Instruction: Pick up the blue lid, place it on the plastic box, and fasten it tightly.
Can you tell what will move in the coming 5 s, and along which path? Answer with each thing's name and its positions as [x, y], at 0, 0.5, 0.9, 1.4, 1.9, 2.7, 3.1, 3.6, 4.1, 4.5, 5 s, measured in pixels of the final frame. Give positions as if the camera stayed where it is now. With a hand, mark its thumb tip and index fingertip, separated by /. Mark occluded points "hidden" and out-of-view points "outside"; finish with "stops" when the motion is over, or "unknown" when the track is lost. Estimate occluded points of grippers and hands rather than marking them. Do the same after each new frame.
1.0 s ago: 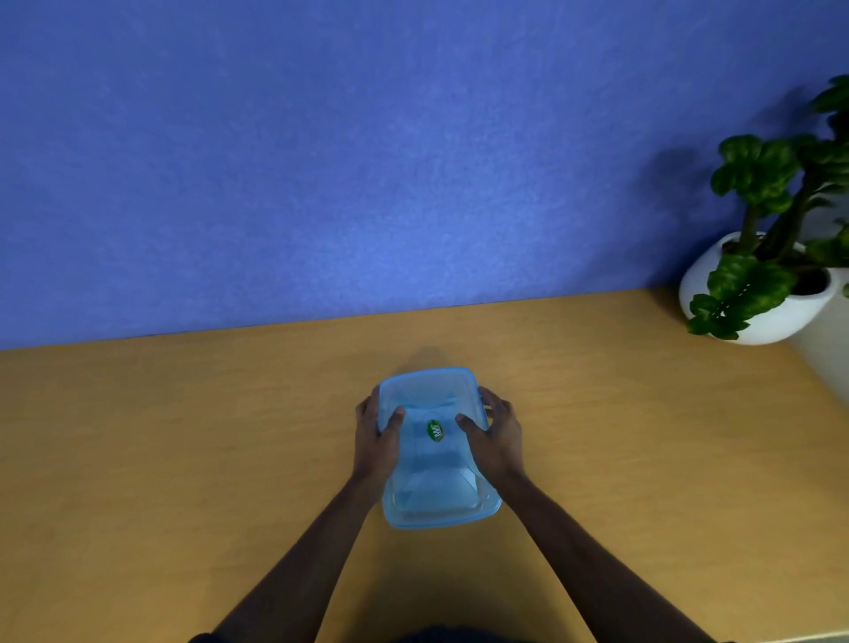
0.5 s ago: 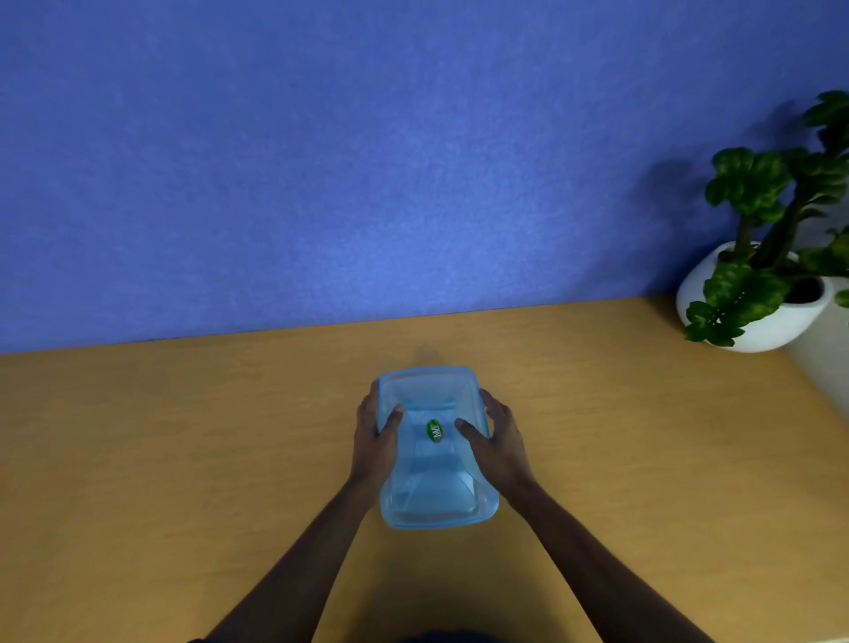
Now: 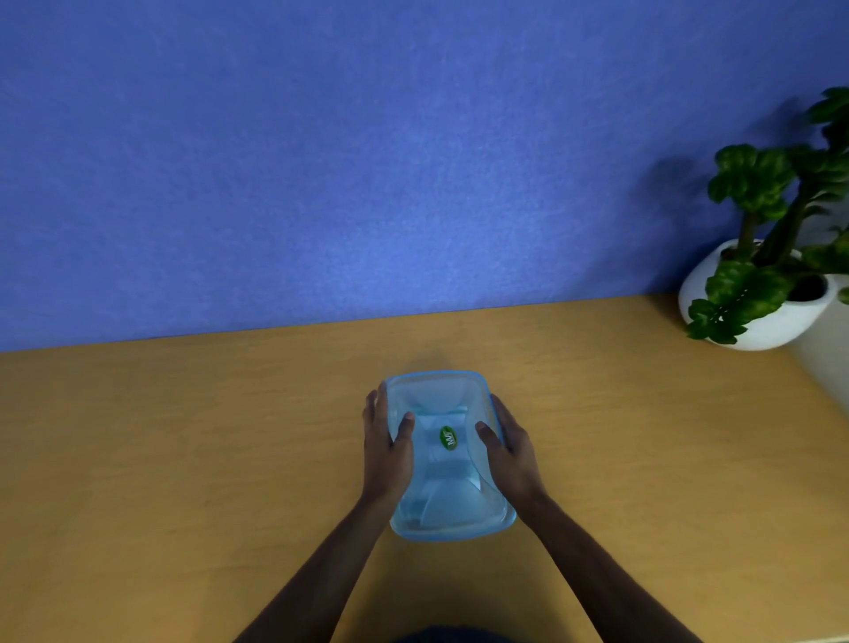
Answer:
blue lid with green sticker: [447, 452] [440, 460] [436, 452] [432, 446] [437, 448] [440, 449] [441, 451] [441, 449] [439, 451] [441, 453] [440, 423]
clear plastic box: [442, 457] [439, 462] [436, 458] [432, 452] [437, 452] [440, 453] [441, 454] [440, 455] [439, 457] [441, 460] [440, 435]
left hand: [407, 415]/[383, 383] [406, 424]/[381, 395] [397, 414]/[382, 395] [395, 380]/[395, 375] [397, 385]/[402, 382] [403, 381]/[405, 389] [397, 378]/[399, 399] [394, 379]/[401, 392] [394, 499]/[394, 493] [393, 508]/[390, 495] [397, 470]/[385, 440]
right hand: [482, 426]/[490, 399] [473, 435]/[485, 405] [468, 427]/[485, 400] [465, 422]/[483, 399] [476, 374]/[469, 396] [475, 374]/[490, 409] [478, 376]/[492, 409] [482, 386]/[474, 391] [491, 513]/[494, 485] [492, 516]/[497, 490] [488, 449]/[488, 415]

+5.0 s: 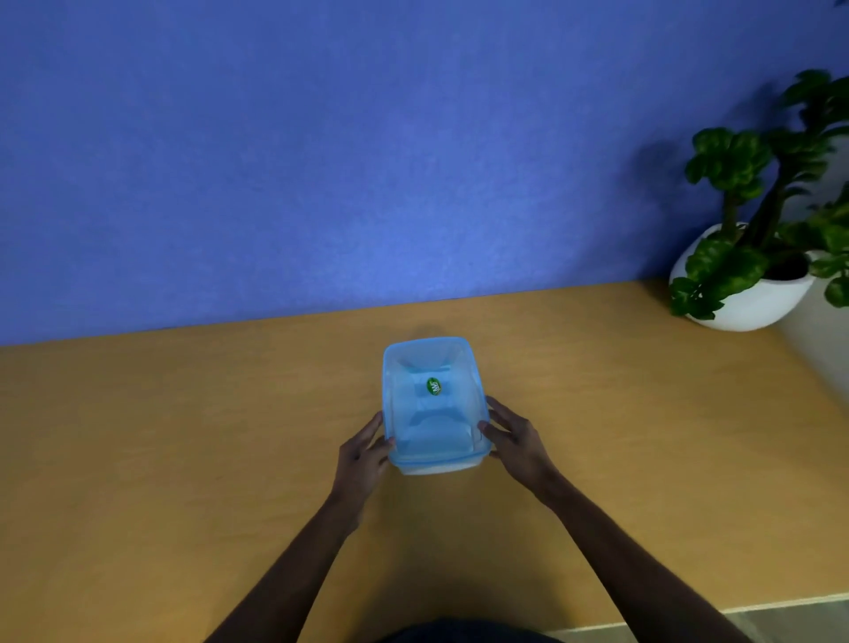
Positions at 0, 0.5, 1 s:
blue lid with green sticker: [434, 399] [436, 342] [434, 315]
clear plastic box: [434, 410] [436, 354] [434, 327]
left hand: [393, 443]/[383, 416] [402, 378]/[391, 358] [401, 348]/[394, 331]
right hand: [479, 423]/[479, 391] [478, 361]/[481, 343] [474, 334]/[478, 321]

